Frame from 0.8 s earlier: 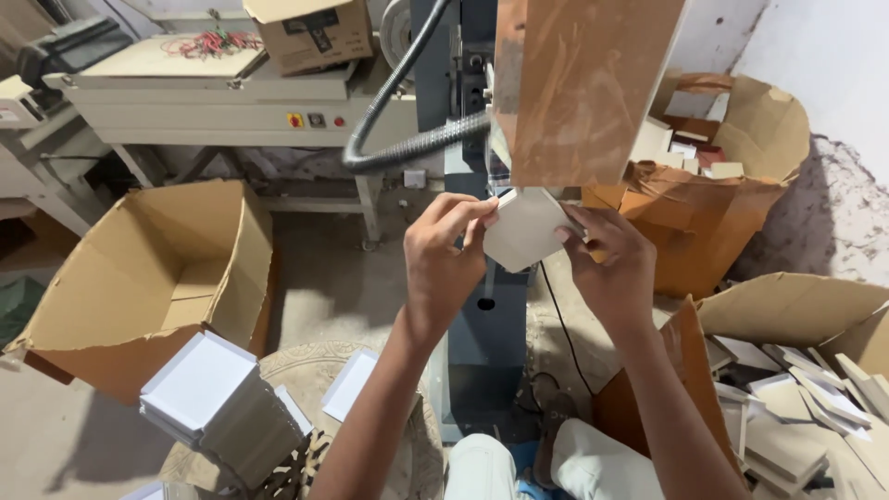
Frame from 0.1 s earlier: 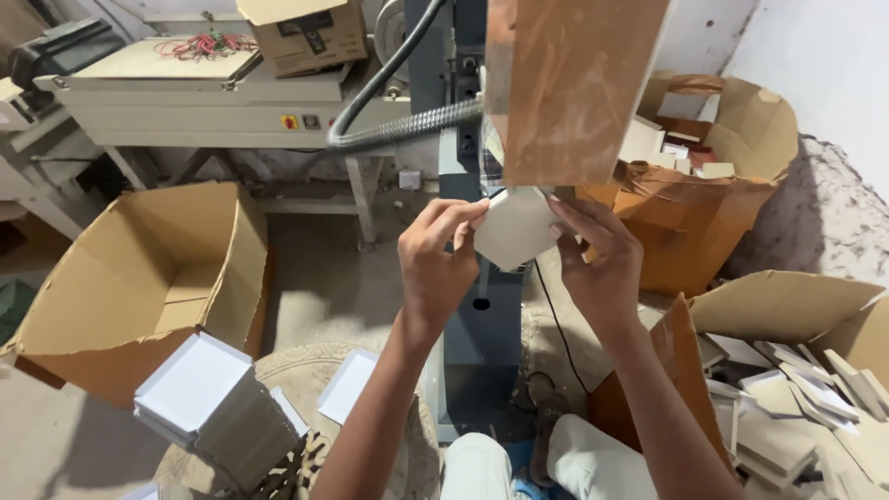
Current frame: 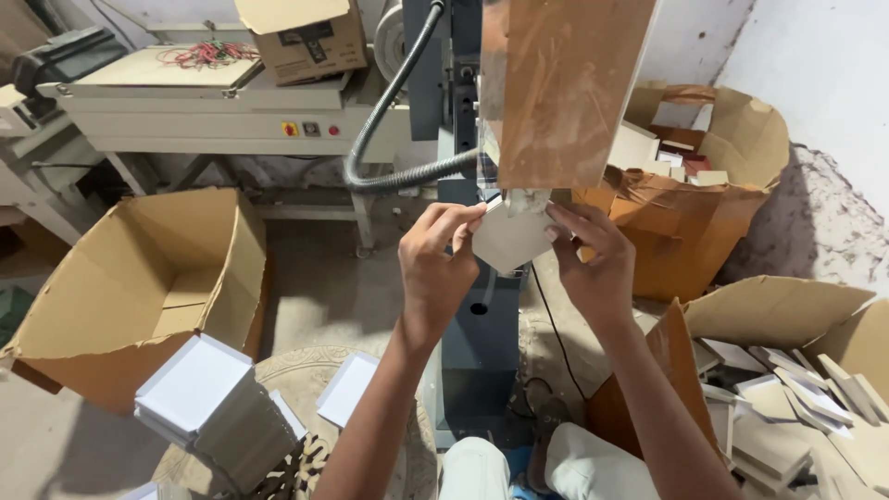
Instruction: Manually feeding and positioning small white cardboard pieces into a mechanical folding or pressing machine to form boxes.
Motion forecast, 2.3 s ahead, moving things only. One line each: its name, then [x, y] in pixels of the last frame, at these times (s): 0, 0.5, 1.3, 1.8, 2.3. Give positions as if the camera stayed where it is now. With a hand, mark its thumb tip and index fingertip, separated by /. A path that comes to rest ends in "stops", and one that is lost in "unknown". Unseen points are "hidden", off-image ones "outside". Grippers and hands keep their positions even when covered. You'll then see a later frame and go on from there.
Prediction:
small white cardboard box piece: [513, 232] [525, 232] [586, 323] hidden hidden
small white cardboard box piece: [349, 387] [349, 387] [349, 387] [371, 393] [511, 359]
left hand: [468, 221]/[480, 203] [481, 219]/[499, 193] [507, 315]/[501, 297] [386, 426]/[386, 425] [478, 348]/[477, 339]
right hand: [550, 231]/[550, 203] [560, 234]/[570, 195] [663, 345]/[674, 340] unknown

